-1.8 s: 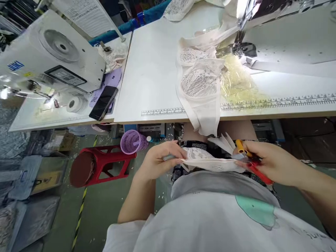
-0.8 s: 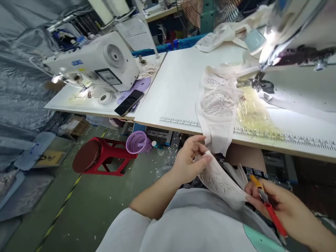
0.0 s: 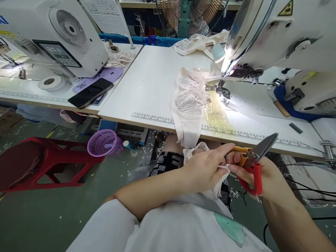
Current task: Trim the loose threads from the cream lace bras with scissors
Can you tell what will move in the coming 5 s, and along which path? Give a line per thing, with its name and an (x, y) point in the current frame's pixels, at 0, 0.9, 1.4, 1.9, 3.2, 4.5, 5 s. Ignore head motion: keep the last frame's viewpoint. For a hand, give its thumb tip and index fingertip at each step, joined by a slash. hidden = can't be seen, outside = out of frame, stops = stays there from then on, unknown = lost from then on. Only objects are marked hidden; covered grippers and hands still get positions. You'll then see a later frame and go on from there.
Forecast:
red and orange scissors: (253, 161) (253, 164) (236, 179) (234, 177) (216, 173) (200, 166) (221, 148)
cream lace bra: (216, 181) (210, 183) (203, 179) (200, 178) (195, 164) (163, 152) (180, 139)
left hand: (227, 170)/(233, 146) (228, 164)/(223, 168) (222, 158)/(216, 160) (220, 157)/(213, 158) (200, 133)/(195, 136) (154, 120)/(151, 125) (166, 104)/(162, 108)
right hand: (227, 167)/(235, 168) (244, 172)/(235, 171) (232, 187)/(231, 187) (226, 184)/(231, 188) (209, 164)/(216, 174) (197, 174)/(194, 173) unknown

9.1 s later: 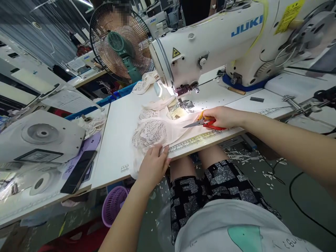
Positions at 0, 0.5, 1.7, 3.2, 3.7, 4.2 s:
right hand: (205, 129)/(211, 123) (208, 128)/(208, 125) (213, 126)/(211, 124) unknown

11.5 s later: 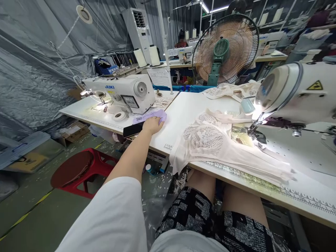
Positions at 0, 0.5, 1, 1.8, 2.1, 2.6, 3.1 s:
red and orange scissors: hidden hidden outside outside (307, 171) (279, 165) (283, 166)
flat purple card: (156, 114) (149, 116) (157, 115) stops
left hand: (163, 122)/(161, 120) (168, 120)/(170, 117) (213, 169)/(214, 162) (213, 165)/(215, 157) (215, 164)/(216, 157) stops

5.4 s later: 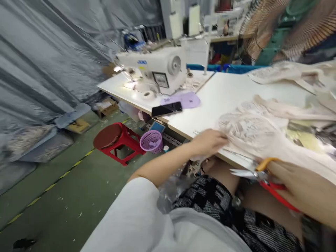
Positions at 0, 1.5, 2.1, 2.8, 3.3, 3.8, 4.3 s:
red and orange scissors: (261, 176) (265, 182) (261, 182) (260, 196) outside outside outside
cream lace bra: (252, 134) (251, 138) (252, 136) (248, 161) (270, 217) (255, 238) (254, 235)
left hand: (225, 149)/(229, 148) (226, 143)/(224, 139) (226, 143)/(224, 138) (223, 175)/(223, 176) (211, 183)/(214, 177) (218, 229)/(228, 219) (261, 207)/(258, 203)
right hand: (266, 186)/(272, 188) (272, 184)/(277, 190) (264, 182)/(269, 188) (278, 202)/(268, 201) outside/(332, 242) outside outside

